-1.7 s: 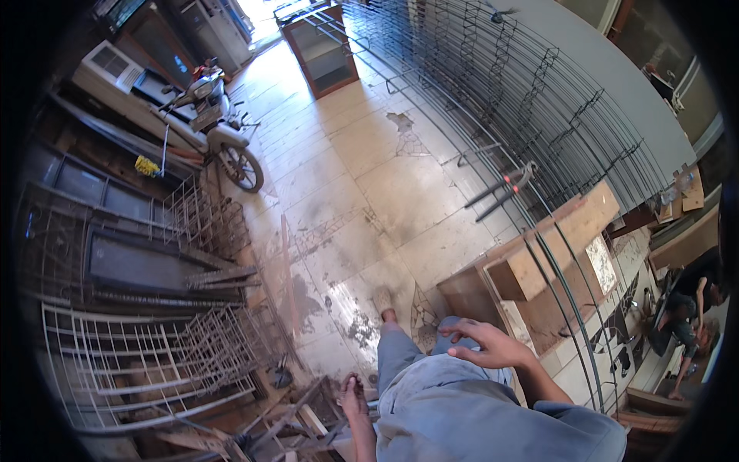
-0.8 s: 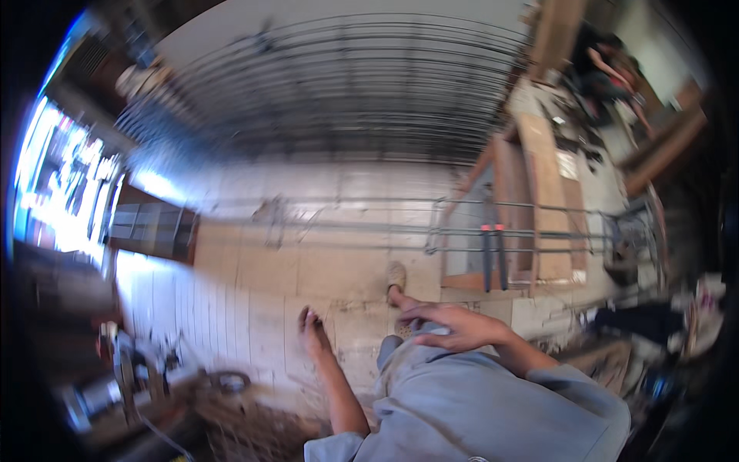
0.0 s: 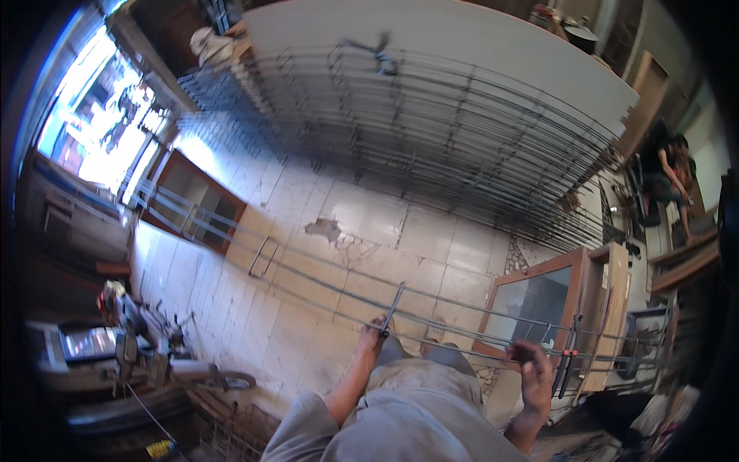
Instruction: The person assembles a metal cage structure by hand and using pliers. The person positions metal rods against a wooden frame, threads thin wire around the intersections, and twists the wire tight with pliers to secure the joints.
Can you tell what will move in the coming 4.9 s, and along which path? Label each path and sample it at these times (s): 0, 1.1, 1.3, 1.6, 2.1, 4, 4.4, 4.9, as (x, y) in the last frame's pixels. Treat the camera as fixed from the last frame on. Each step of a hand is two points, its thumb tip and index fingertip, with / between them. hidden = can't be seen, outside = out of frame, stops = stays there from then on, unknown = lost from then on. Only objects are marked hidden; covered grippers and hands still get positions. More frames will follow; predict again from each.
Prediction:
thin tie wire: hidden hidden hidden hidden hidden (602, 80) outside (572, 440)
left hand: (380, 315)/(384, 316) (327, 294)/(326, 296) (322, 310)/(322, 317) (333, 335)/(342, 342) (343, 361)/(350, 363) (264, 340)/(273, 334) (429, 442)/(486, 421) (591, 426)/(596, 428)
right hand: (526, 366)/(519, 342) (450, 136)/(462, 124) (430, 84)/(439, 72) (400, 90)/(402, 83) (393, 75)/(391, 71) (622, 8)/(618, 23) outside outside

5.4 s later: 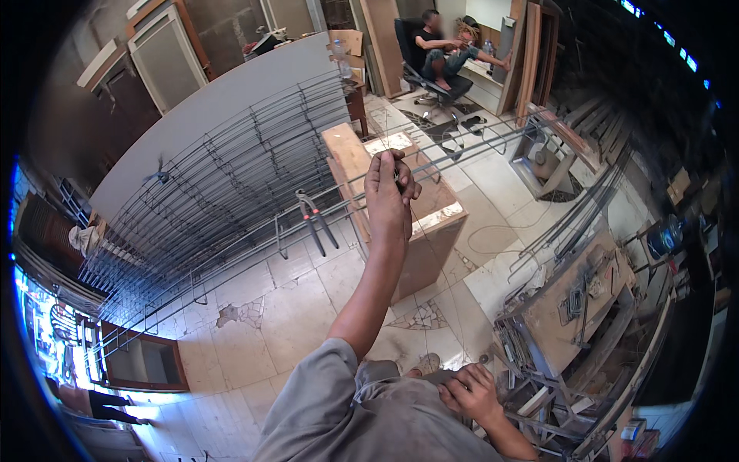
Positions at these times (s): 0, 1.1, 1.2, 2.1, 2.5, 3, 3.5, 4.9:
thin tie wire: (410, 248) (484, 184) (479, 179) (458, 153) (490, 164) (486, 207) (484, 214) (351, 183)
left hand: (383, 151)/(401, 155) (468, 114)/(474, 116) (465, 111)/(471, 114) (433, 127)/(439, 129) (475, 142)/(480, 148) (478, 169)/(479, 176) (472, 167)/(474, 174) (350, 184)/(361, 187)
right hand: (439, 387)/(447, 385) (506, 306)/(514, 306) (507, 297)/(514, 294) (503, 264)/(526, 234) (505, 232)/(518, 206) (496, 259)/(499, 264) (499, 270)/(503, 272) (462, 235)/(479, 235)

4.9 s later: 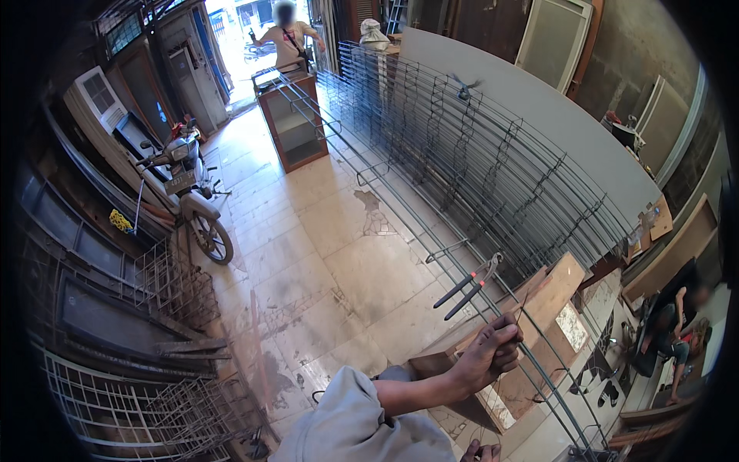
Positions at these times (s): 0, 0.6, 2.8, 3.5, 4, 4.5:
thin tie wire: (514, 326) (492, 308) (227, 52) (208, 56) (295, 119) (335, 293)
left hand: (511, 326)/(511, 337) (490, 304)/(492, 317) (201, 55)/(207, 49) (178, 71)/(181, 62) (290, 122)/(293, 129) (335, 290)/(340, 288)

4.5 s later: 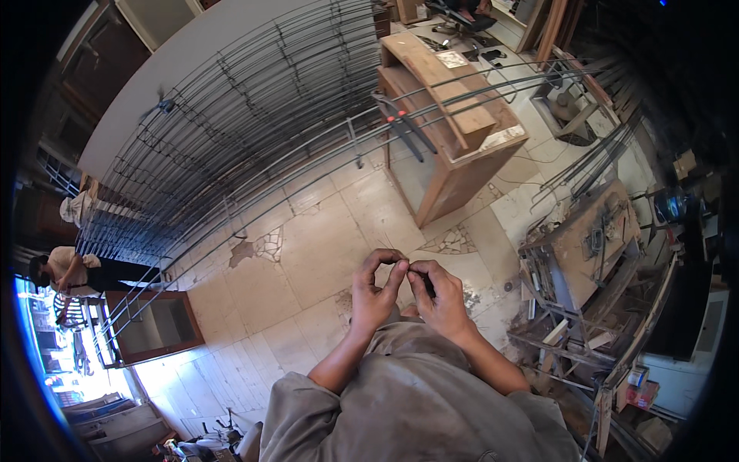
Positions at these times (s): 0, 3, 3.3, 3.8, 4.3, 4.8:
thin tie wire: (408, 264) hidden (553, 128) (517, 130) (510, 118) (507, 114)
left hand: (403, 265)/(399, 259) (582, 33)/(561, 1) (517, 107)/(503, 93) (512, 110)/(501, 105) (510, 106)/(499, 104) (504, 104)/(500, 104)
right hand: (408, 278)/(410, 268) (642, 62)/(627, 52) (554, 125)/(548, 128) (522, 129)/(517, 133) (511, 124)/(504, 124) (507, 119)/(503, 123)

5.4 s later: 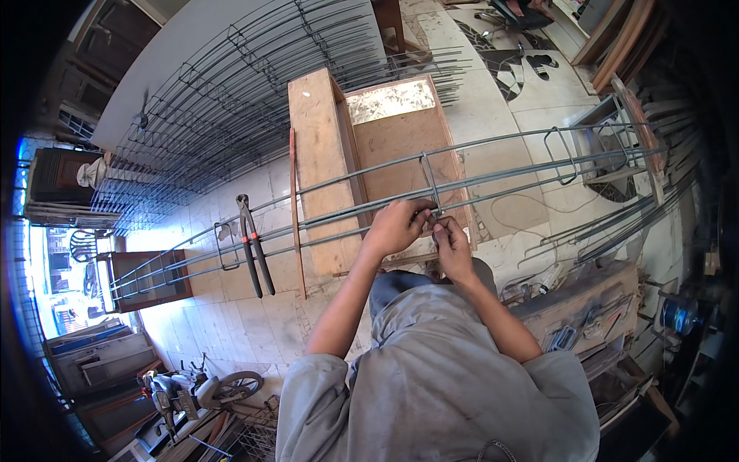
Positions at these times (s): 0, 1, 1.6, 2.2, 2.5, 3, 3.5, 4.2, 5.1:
left hand: (425, 214)/(428, 204) (427, 216)/(428, 207) (431, 211)/(431, 204) (428, 211)/(427, 204) (429, 215)/(426, 200) (438, 219)/(428, 199) (440, 218)/(429, 199) (442, 216)/(433, 191) (446, 216)/(436, 193)
right hand: (435, 226)/(430, 228) (437, 222)/(432, 227) (438, 221)/(433, 225) (435, 229)/(449, 208) (437, 230)/(446, 208) (444, 226)/(446, 207) (445, 228)/(444, 209) (451, 230)/(447, 206) (453, 244)/(451, 226)

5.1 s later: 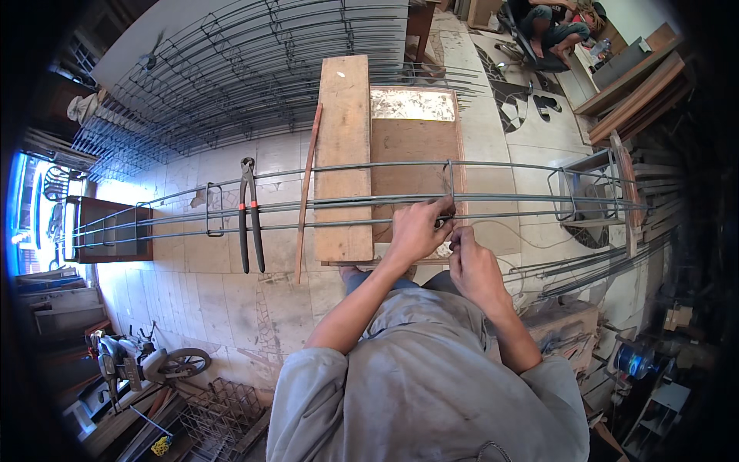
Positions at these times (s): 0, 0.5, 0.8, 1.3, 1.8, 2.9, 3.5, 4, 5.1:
thin tie wire: (454, 225) (458, 224) (458, 221) (460, 208) (452, 211) (455, 230) (449, 220) stops
left hand: (453, 225)/(446, 202) (450, 228)/(450, 208) (451, 226)/(449, 209) (454, 223)/(450, 207) (452, 223)/(445, 211) (450, 221)/(439, 208) (449, 217)/(435, 212) (447, 217)/(433, 208) (449, 217)/(441, 205)
right hand: (455, 253)/(457, 235) (464, 239)/(466, 225) (467, 230)/(469, 217) (465, 205)/(470, 189) (460, 186)/(469, 172) (460, 244)/(462, 231) (454, 227)/(448, 203) (447, 231)/(453, 218) (444, 246)/(449, 225)

